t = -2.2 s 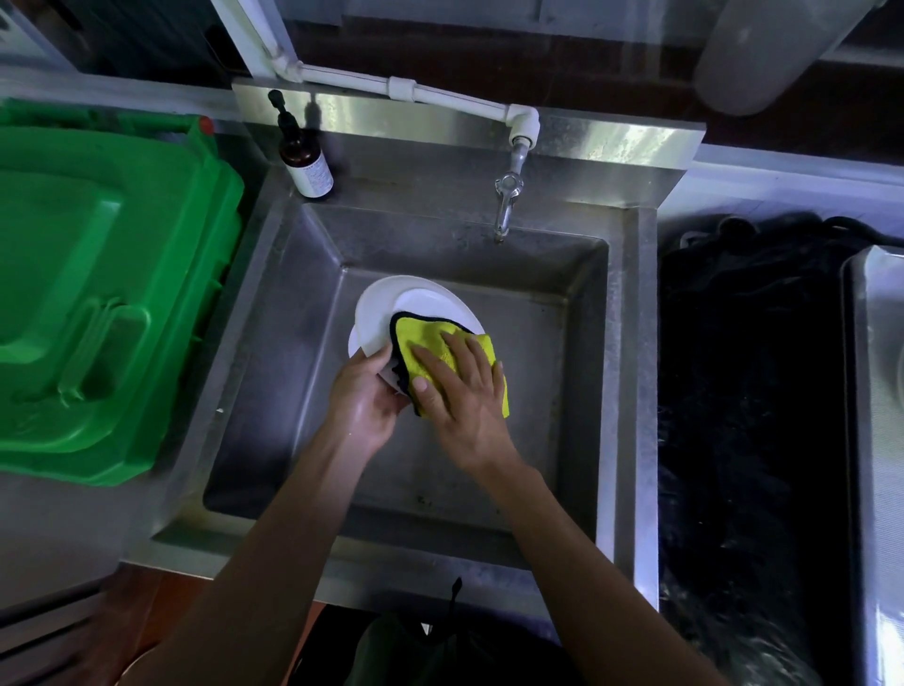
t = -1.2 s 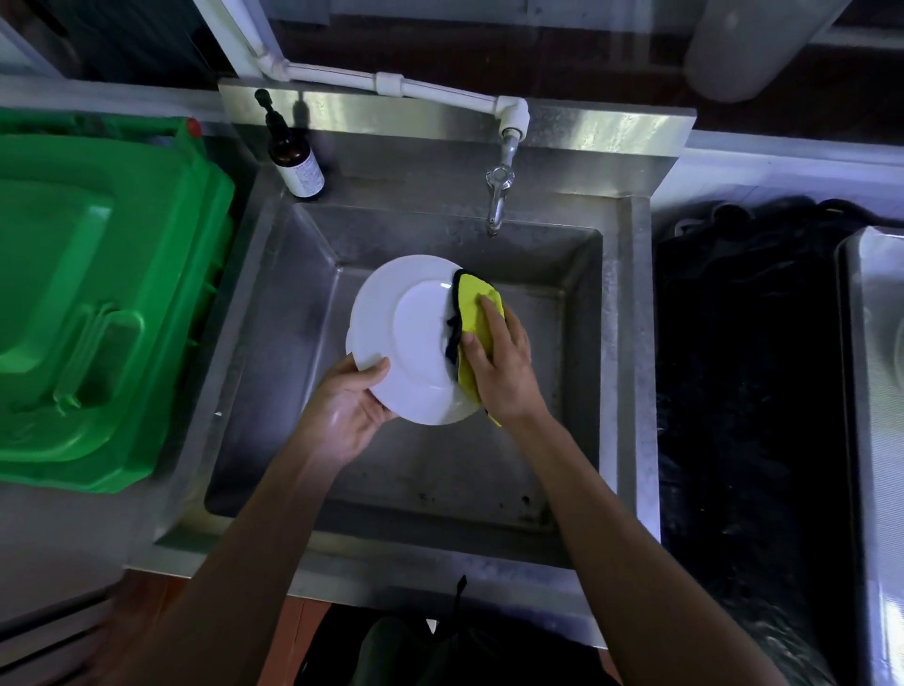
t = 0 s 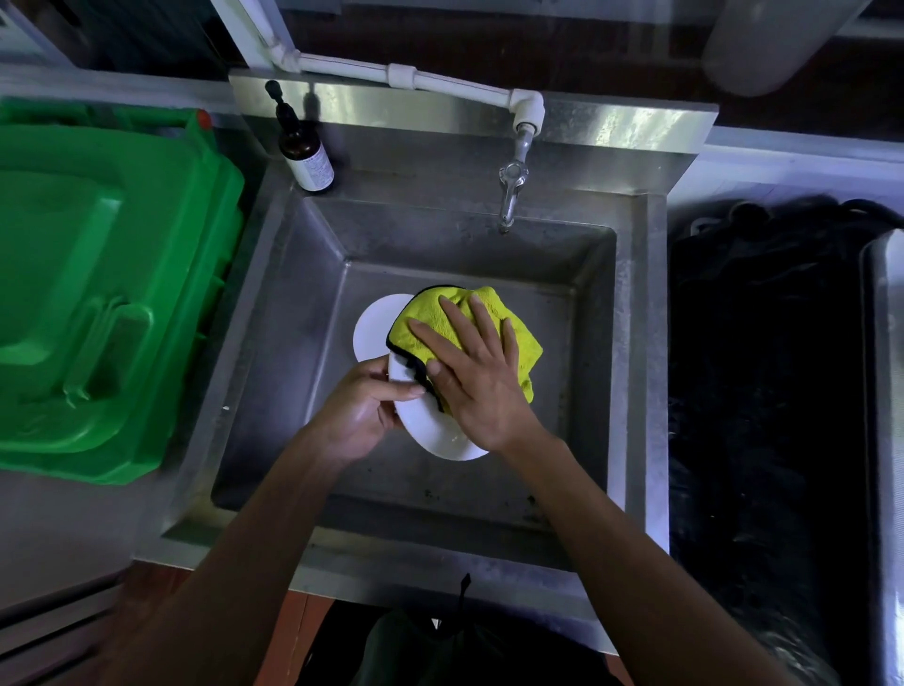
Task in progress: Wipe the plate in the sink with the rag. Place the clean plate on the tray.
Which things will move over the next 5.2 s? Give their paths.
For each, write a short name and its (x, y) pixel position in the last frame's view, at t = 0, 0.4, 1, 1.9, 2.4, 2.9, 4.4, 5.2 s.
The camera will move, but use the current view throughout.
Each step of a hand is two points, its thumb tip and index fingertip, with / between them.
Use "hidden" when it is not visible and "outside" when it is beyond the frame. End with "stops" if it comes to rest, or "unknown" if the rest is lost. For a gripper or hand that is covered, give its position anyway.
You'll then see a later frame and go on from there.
yellow rag with black trim: (463, 337) (468, 317) (473, 323) (449, 335) (459, 359) (531, 383) outside outside
round white plate: (444, 386) (438, 377) (420, 337) (395, 332) (391, 347) (450, 338) outside outside
left hand: (428, 399)/(436, 370) (412, 398)/(426, 368) (403, 367)/(408, 334) (361, 360)/(378, 341) (342, 380)/(355, 347) (417, 364)/(408, 372) outside outside
right hand: (436, 354)/(419, 319) (450, 328)/(441, 292) (470, 345)/(477, 312) (448, 348)/(450, 320) (453, 357)/(455, 321) (525, 395)/(530, 352) outside outside

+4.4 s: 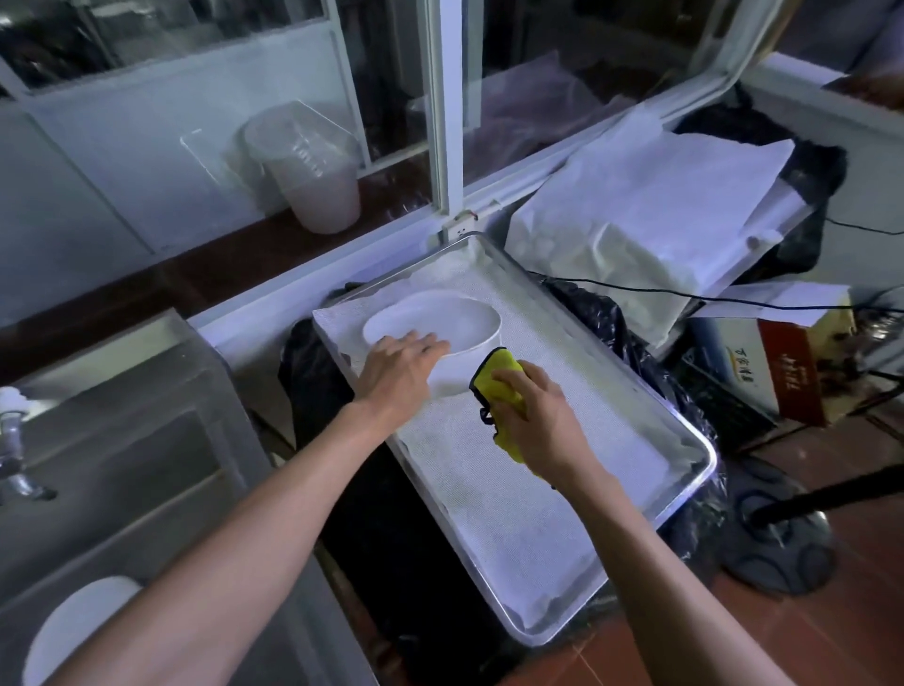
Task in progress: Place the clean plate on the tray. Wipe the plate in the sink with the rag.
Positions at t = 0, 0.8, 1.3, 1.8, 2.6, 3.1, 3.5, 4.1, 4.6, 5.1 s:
yellow rag with black trim: (500, 393) (485, 424) (348, 476) (80, 617) (61, 627) (67, 622) (67, 629) (83, 624) (75, 652) outside
round white plate: (432, 324) (438, 341) (438, 341) (438, 341) hidden hidden hidden hidden hidden hidden
round white plate: (78, 629) (78, 629) (78, 629) (78, 629) (78, 629) (85, 648) (93, 643) (87, 649) (60, 673) outside
left hand: (407, 370)/(441, 345) (414, 405)/(433, 379) (272, 513)/(286, 501) outside outside/(23, 684) outside outside outside outside outside
right hand: (501, 401)/(495, 376) (486, 435)/(475, 414) (351, 488)/(333, 472) (88, 624)/(64, 606) (68, 633)/(55, 622) (75, 632)/(62, 618) (74, 638)/(61, 625) (91, 633)/(78, 619) (83, 665)/(70, 648) outside

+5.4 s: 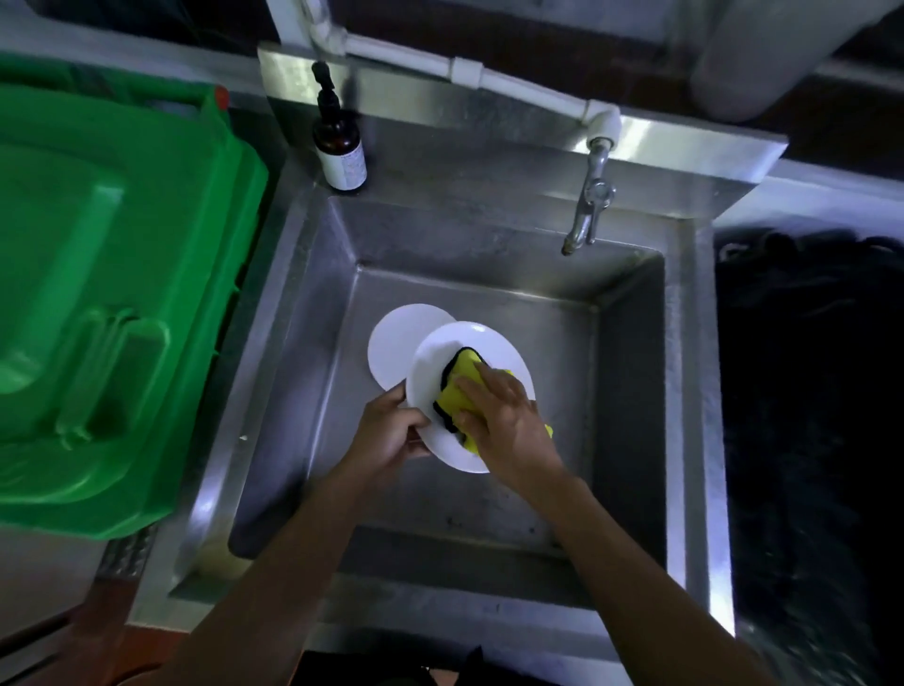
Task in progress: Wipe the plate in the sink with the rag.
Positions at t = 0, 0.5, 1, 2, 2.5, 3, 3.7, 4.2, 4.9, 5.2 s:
yellow rag with black trim: (473, 392) (518, 390) (492, 351) (515, 377) (490, 392) (543, 356) (488, 387) (496, 387) (517, 357) (474, 392)
round white plate: (468, 395) (495, 380) (511, 397) (473, 357) (470, 355) (485, 387) (501, 424) (508, 437) (467, 370) (457, 348)
left hand: (428, 423)/(441, 385) (435, 412)/(456, 370) (444, 427)/(466, 395) (432, 407)/(437, 357) (422, 413)/(433, 369) (429, 432)/(445, 381) (437, 453)/(456, 419) (442, 463)/(462, 430) (421, 428)/(431, 378) (414, 421)/(423, 371)
right hand: (464, 409)/(457, 379) (493, 414)/(479, 370) (460, 373)/(453, 324) (487, 393)/(497, 346) (461, 418)/(469, 367) (527, 363)/(543, 316) (448, 407)/(441, 356) (454, 401)/(447, 349) (485, 376)/(502, 331) (435, 421)/(453, 370)

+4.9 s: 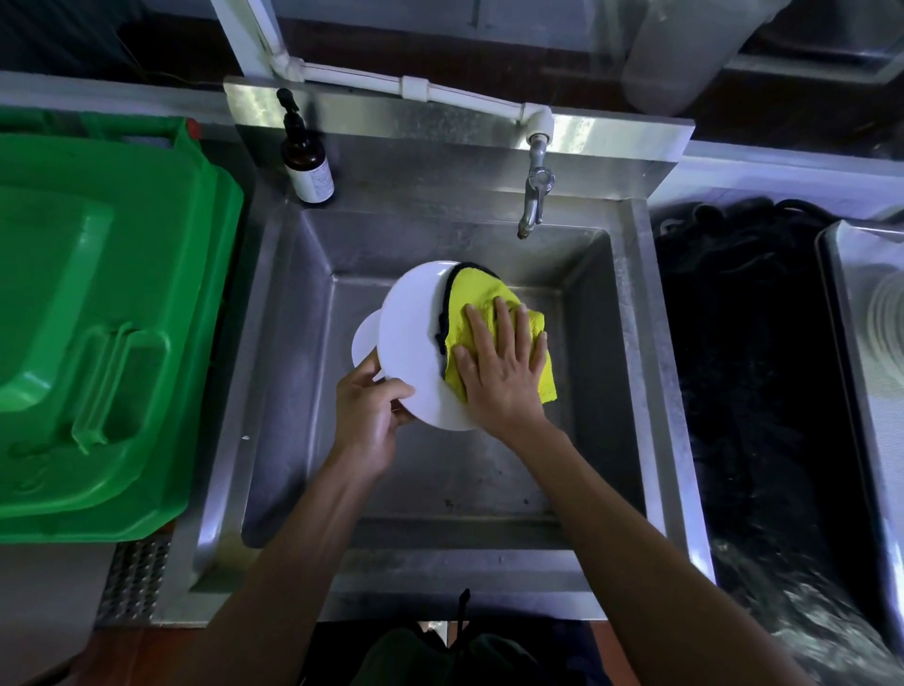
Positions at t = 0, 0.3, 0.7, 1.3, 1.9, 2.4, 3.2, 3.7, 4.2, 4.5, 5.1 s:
yellow rag with black trim: (489, 328) (454, 362) (477, 346) (494, 346) (479, 345) (478, 345) (477, 350) (459, 396) (440, 364) (449, 356) (472, 353)
round white plate: (446, 345) (435, 327) (431, 335) (433, 364) (436, 388) (435, 372) (426, 356) (405, 360) (410, 352) (425, 346) (426, 333)
left hand: (412, 395)/(415, 353) (404, 391)/(408, 346) (393, 392)/(397, 351) (379, 400)/(395, 361) (387, 396)/(433, 361) (393, 377)/(425, 352) (407, 356)/(412, 356) (394, 367)/(387, 347) (391, 361)/(395, 346) (403, 356)/(409, 342) (404, 348)/(406, 336)
right hand: (462, 348)/(473, 308) (423, 389)/(434, 347) (453, 372)/(472, 334) (486, 353)/(511, 305) (476, 353)/(476, 312) (490, 360)/(486, 330) (508, 378)/(491, 343) (475, 415)/(461, 373) (445, 378)/(451, 334) (447, 361)/(444, 341) (468, 367)/(473, 342)

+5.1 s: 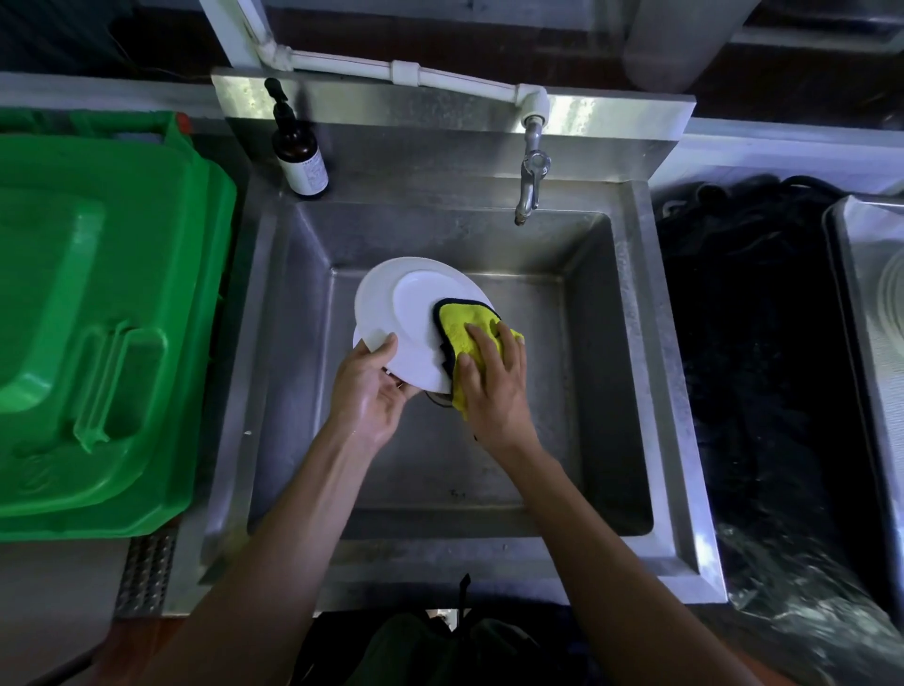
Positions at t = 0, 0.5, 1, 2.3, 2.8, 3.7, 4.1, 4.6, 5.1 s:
yellow rag with black trim: (470, 342) (480, 317) (463, 320) (467, 305) (449, 341) (477, 315) (453, 324) (436, 332) (451, 312)
round white plate: (424, 324) (436, 346) (445, 377) (424, 332) (414, 307) (437, 362) (436, 386) (420, 391) (398, 346)
left hand: (401, 339)/(404, 327) (408, 373)/(412, 347) (419, 385)/(430, 364) (401, 362)/(405, 333) (403, 341)/(404, 318) (407, 389)/(415, 364) (414, 398)/(422, 376) (403, 399)/(412, 375) (376, 377)/(381, 347)
right hand: (467, 357)/(471, 331) (482, 325)/(488, 294) (444, 328)/(429, 295) (468, 327)/(472, 294) (425, 362)/(434, 326) (480, 322)/(486, 290) (431, 339)/(422, 306) (411, 351)/(401, 316) (455, 340)/(455, 302)

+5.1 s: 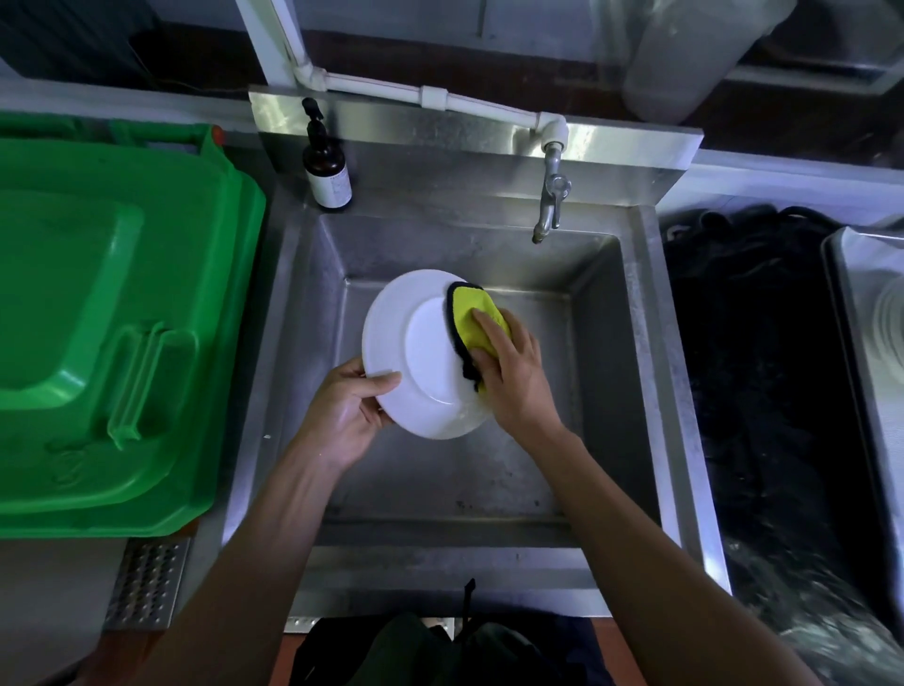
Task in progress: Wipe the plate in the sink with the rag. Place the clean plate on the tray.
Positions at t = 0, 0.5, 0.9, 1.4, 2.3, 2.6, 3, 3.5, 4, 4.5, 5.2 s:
yellow rag with black trim: (475, 324) (493, 347) (599, 323) (846, 370) outside outside outside outside (759, 390) (510, 367) (443, 344)
round white plate: (432, 354) (442, 308) (546, 274) (742, 287) outside outside outside outside outside hidden hidden
left hand: (404, 383)/(408, 355) (422, 329)/(425, 315) (512, 304)/(491, 315) (693, 322)/(750, 308) outside outside outside outside (646, 390)/(655, 381) (438, 378)/(440, 368) (376, 376)/(373, 366)
right hand: (478, 350)/(478, 314) (501, 368)/(493, 334) (600, 338)/(602, 304) (835, 378)/(846, 341) outside outside outside outside (767, 407)/(762, 371) (515, 378)/(501, 358) (451, 352)/(443, 331)

